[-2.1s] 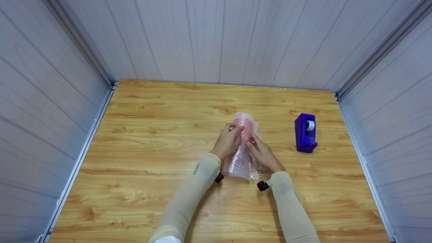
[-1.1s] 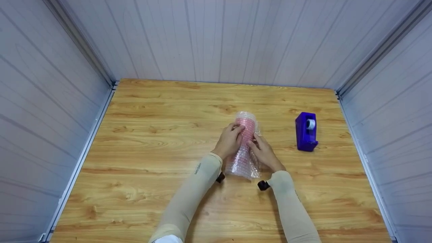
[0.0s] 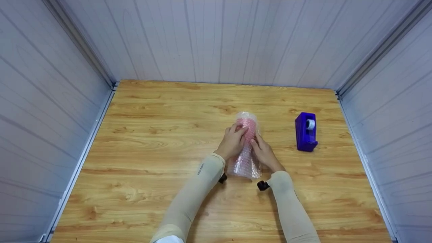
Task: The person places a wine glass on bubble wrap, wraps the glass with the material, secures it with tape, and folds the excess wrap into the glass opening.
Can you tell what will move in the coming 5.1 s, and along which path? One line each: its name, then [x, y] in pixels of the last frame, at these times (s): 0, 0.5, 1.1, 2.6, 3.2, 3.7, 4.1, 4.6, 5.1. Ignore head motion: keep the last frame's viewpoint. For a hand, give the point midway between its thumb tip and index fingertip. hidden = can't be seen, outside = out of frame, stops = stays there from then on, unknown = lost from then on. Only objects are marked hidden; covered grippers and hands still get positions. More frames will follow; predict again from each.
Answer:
left hand: [244, 130] [245, 131] [245, 130] [253, 134] [254, 133] [251, 133] [247, 131] [244, 131] [239, 130]

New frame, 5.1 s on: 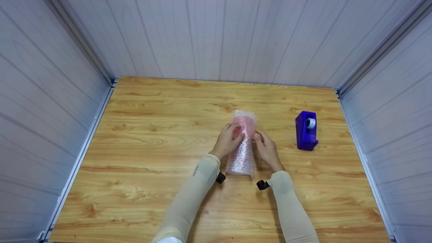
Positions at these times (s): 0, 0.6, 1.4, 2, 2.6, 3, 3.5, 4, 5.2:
red wine glass in bubble wrap: [242, 143] [239, 147] stops
right hand: [252, 131] [250, 132] [243, 134] [243, 132] [239, 132] [237, 133] [238, 135] [248, 133] [292, 128]

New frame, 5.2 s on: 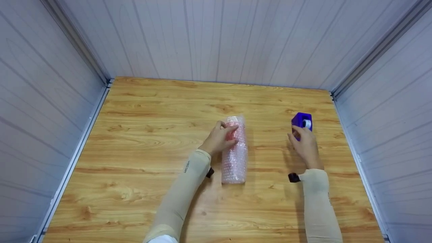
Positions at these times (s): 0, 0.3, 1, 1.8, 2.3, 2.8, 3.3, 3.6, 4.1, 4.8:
piece of clear tape: hidden hidden [309, 134] [310, 134] [310, 135] [310, 139] [309, 141] stops
right hand: [288, 129] [305, 130] [309, 134] [311, 136] [313, 138] [312, 141] [311, 142] [309, 145] stops

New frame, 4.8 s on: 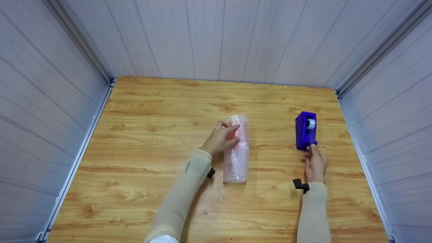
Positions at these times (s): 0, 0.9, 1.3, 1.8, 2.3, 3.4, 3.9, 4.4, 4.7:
piece of clear tape: [312, 144] [306, 147] [303, 147] [293, 142] [273, 139] [239, 129] [238, 129] hidden hidden
right hand: [310, 144] [303, 146] [301, 146] [292, 141] [273, 135] [238, 128] stops

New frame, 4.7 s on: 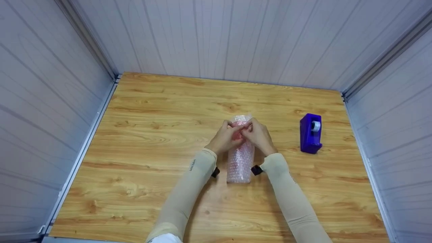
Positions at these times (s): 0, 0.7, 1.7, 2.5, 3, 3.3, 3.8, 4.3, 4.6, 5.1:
red wine glass in bubble wrap: [240, 148] [240, 148] [240, 149] [243, 139] [245, 132] [247, 133] [247, 134] stops
left hand: [243, 132] [243, 131] [233, 128] [237, 119] [238, 120] [238, 124] [239, 126] [240, 127] stops
right hand: [243, 128] [247, 130] [245, 135] [249, 122] [252, 122] [253, 127] [254, 128] [255, 130] [257, 129] [259, 129]

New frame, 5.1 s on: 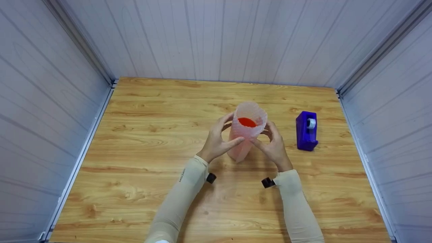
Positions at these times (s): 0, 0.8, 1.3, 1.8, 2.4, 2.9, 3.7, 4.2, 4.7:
red wine glass in bubble wrap: [245, 133] [244, 134] [244, 135] [241, 137] [240, 139] [240, 140] [242, 141] stops
left hand: [237, 125] [239, 126] [237, 126] [237, 126] [236, 126] [236, 126] [238, 129] [241, 133] [242, 135]
right hand: [254, 128] [255, 128] [252, 134] [248, 134] [247, 136] [247, 139] stops

